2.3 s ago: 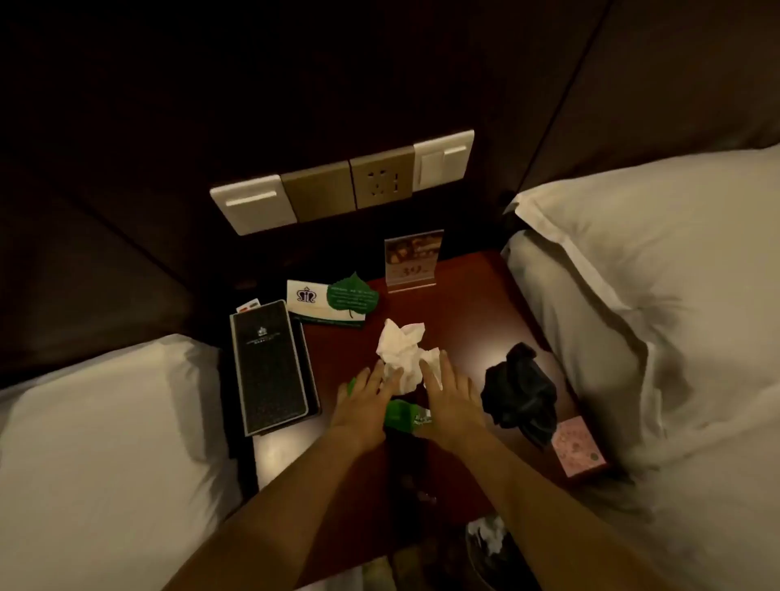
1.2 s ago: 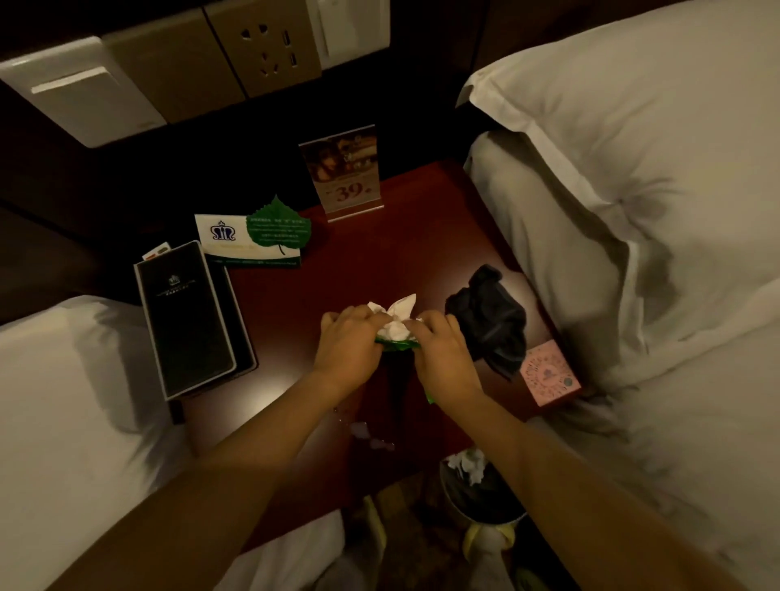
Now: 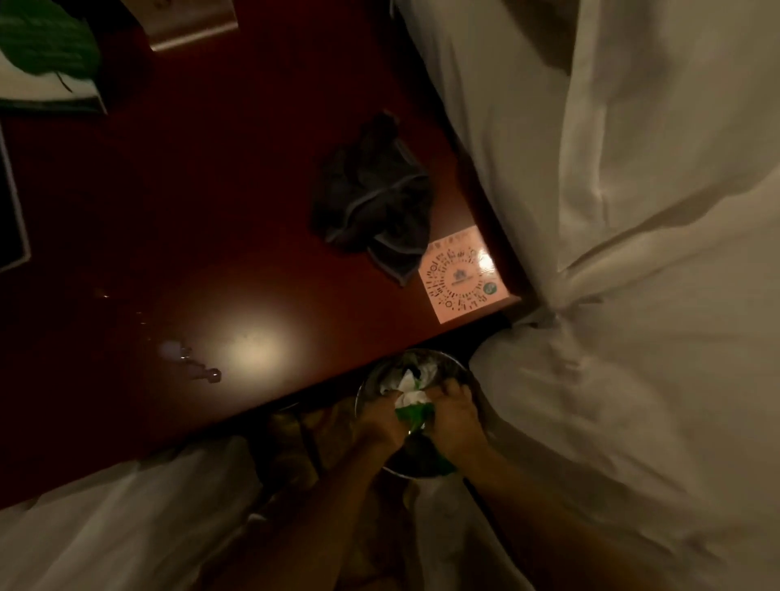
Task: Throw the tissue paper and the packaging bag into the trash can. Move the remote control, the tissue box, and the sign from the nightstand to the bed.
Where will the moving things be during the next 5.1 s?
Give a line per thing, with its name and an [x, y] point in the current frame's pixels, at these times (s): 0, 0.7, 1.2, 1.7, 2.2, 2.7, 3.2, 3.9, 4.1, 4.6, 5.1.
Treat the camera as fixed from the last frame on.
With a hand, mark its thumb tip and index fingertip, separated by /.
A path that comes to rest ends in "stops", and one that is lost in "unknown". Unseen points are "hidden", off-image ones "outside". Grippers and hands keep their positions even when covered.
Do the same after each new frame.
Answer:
black leather remote control holder: [7, 207] [7, 207] [7, 207] [7, 207] [7, 207] outside outside outside outside stops
white card with green leaf (tissue box): [43, 61] [43, 61] [43, 61] [43, 61] [43, 61] [43, 61] [43, 61] [43, 61] [43, 61] [43, 61] [57, 75]
left hand: [414, 404]/[401, 384] [399, 419]/[391, 368] [340, 371]/[333, 361] [27, 95]/outside outside outside outside outside outside outside outside
right hand: [426, 410]/[425, 386] [410, 431]/[420, 370] [328, 347]/[389, 351] [74, 41]/outside outside/[33, 96] outside outside outside outside outside [27, 74]/[79, 29]

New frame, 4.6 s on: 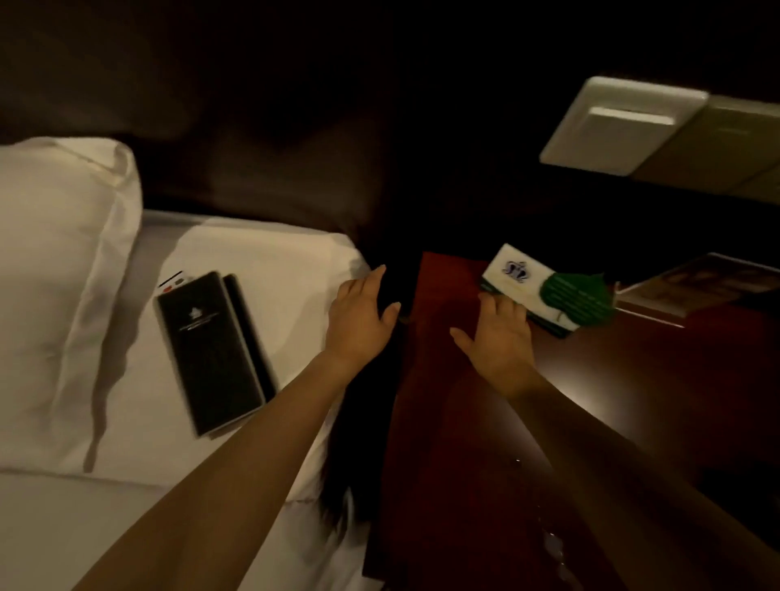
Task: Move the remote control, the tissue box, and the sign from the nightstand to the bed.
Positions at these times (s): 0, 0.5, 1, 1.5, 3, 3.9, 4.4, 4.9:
white card with green leaf (tissue box): [546, 291] [545, 291] [500, 295] [312, 332] [118, 503] stops
acrylic sign marked 39: [689, 289] [689, 289] [689, 289] [689, 289] [689, 289] [689, 289] [685, 285] [606, 293]
left hand: [396, 300]/[379, 261] [514, 276]/[499, 238] [467, 299]/[458, 264] [263, 361]/[223, 343] [238, 394]/[200, 367] [592, 325]/[573, 282] [654, 308]/[658, 262] [581, 323]/[568, 267]
right hand: [454, 322]/[485, 288] [570, 323]/[613, 310] [537, 312]/[569, 287] [343, 337]/[364, 285] [279, 376]/[290, 312] [644, 338]/[680, 328] [709, 317]/[732, 286] [641, 328]/[661, 291]

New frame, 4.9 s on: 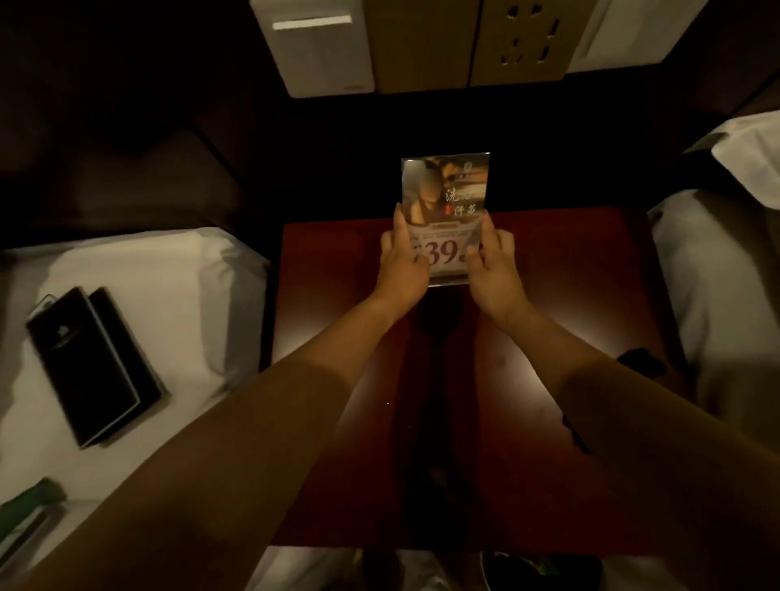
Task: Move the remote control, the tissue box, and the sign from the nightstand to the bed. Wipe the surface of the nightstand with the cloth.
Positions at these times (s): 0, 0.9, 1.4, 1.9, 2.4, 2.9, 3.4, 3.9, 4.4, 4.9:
acrylic sign marked 39: [445, 219] [33, 494] outside outside outside hidden hidden hidden hidden hidden
dark gray cloth: [622, 384] [622, 384] [622, 384] [622, 384] [622, 384] [622, 384] [619, 401] [588, 341] [549, 247] [496, 257]
left hand: [418, 252]/[394, 201] outside outside outside [118, 519]/[105, 465] [431, 391]/[423, 343] [422, 298]/[416, 261] [380, 288]/[366, 254] stops
right hand: [471, 243]/[486, 204] [14, 555]/outside outside outside [176, 528]/[211, 464] [510, 454]/[537, 422] [589, 403]/[603, 374] [553, 337]/[567, 305] [512, 242]/[527, 212] [461, 248]/[483, 220]

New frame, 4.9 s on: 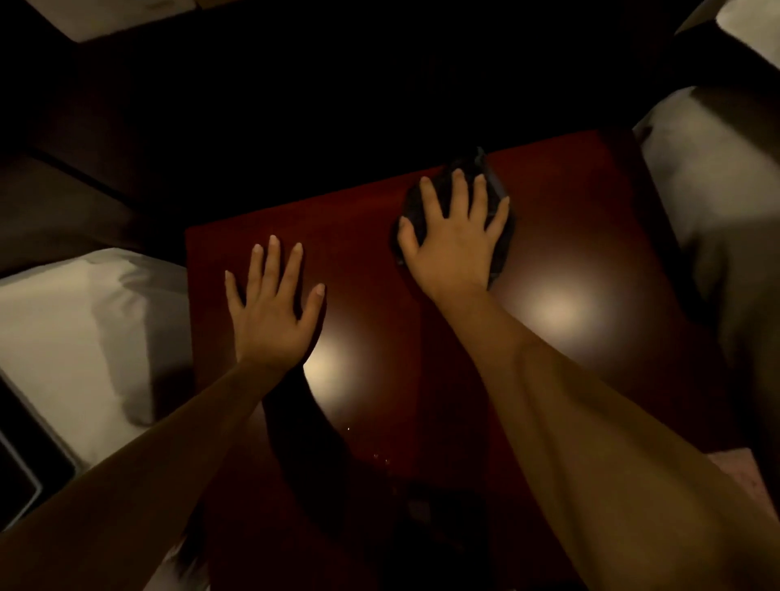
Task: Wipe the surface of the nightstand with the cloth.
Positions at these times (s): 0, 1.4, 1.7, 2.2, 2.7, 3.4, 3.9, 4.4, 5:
dark gray cloth: [455, 222] [490, 509] [443, 520] [390, 455] [379, 366] [340, 259] [248, 275] [287, 288] [418, 307]
left hand: [318, 288]/[294, 245] [277, 424]/[261, 372] [271, 438]/[260, 388] [275, 437]/[260, 389] [276, 435]/[262, 387] [276, 437]/[263, 390] [285, 439]/[273, 393] [282, 436]/[269, 389] [282, 484]/[264, 436]
right hand: [407, 220]/[429, 178] [437, 514]/[482, 473] [381, 520]/[435, 479] [324, 432]/[379, 399] [317, 348]/[363, 311] [282, 258]/[305, 212] [186, 298]/[198, 246] [237, 321]/[236, 270] [365, 325]/[376, 275]

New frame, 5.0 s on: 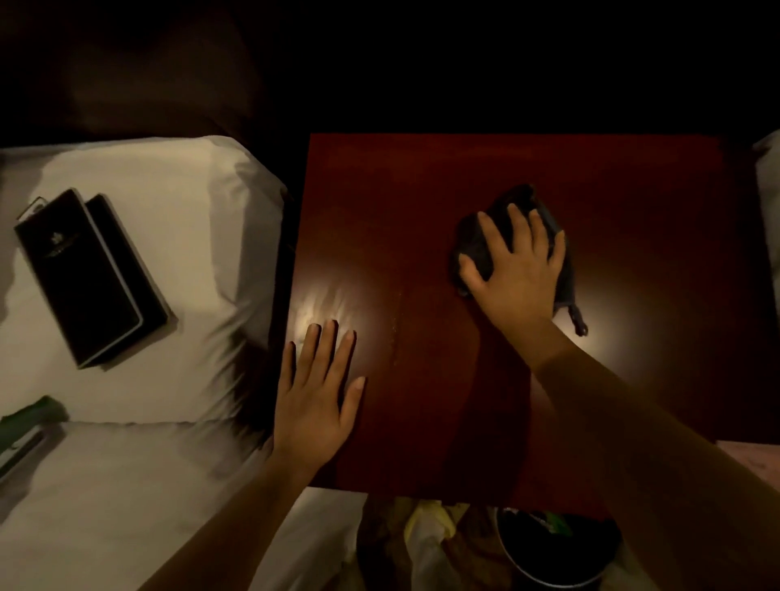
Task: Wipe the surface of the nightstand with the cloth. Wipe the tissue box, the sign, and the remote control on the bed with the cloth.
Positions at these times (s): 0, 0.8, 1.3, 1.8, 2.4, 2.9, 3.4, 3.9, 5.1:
white card with green leaf (tissue box): [24, 436] [24, 436] [24, 436] [24, 436] [24, 436] [13, 461] outside outside outside
dark gray cloth: [514, 252] [387, 273] [406, 311] [406, 411] [117, 508] outside outside outside outside
left hand: [359, 371]/[345, 330] [357, 384]/[332, 336] [356, 393]/[335, 344] [335, 387]/[327, 339] outside outside outside outside outside
right hand: [464, 254]/[483, 214] [343, 273]/[346, 238] [356, 323]/[362, 280] [349, 424]/[371, 371] [93, 494]/[91, 454] outside outside outside outside

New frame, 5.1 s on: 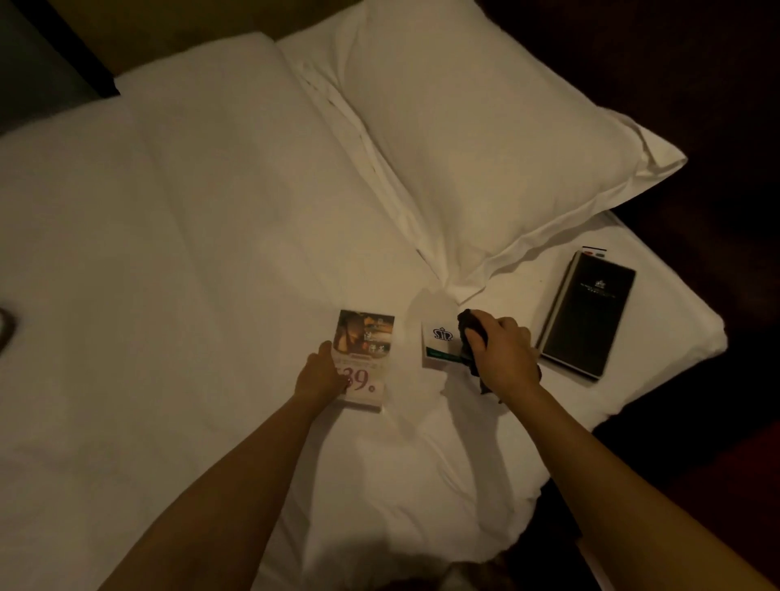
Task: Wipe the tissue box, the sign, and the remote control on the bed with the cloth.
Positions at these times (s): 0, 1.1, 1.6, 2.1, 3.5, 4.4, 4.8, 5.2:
black leather remote control holder: [587, 314] [587, 314] [587, 314] [587, 314] [587, 314] [587, 313] [601, 314] [564, 297]
acrylic sign marked 39: [361, 357] [396, 284] [366, 290] [381, 283] [371, 340] stops
dark gray cloth: [485, 347] [360, 258] [508, 299] [401, 357] [633, 363] [654, 375] [656, 353] [606, 280]
left hand: [345, 380]/[332, 358] [333, 302]/[367, 262] [335, 322]/[351, 301] [362, 327]/[385, 316] [502, 310]/[493, 290] [591, 331]/[552, 310] [607, 321]/[568, 313] [565, 301]/[541, 293]
right hand: [472, 327]/[476, 311] [313, 251]/[294, 201] [519, 259]/[538, 223] [399, 332]/[433, 290] [632, 347]/[633, 329] [656, 363]/[657, 353] [658, 343]/[662, 326] [596, 270]/[602, 247]

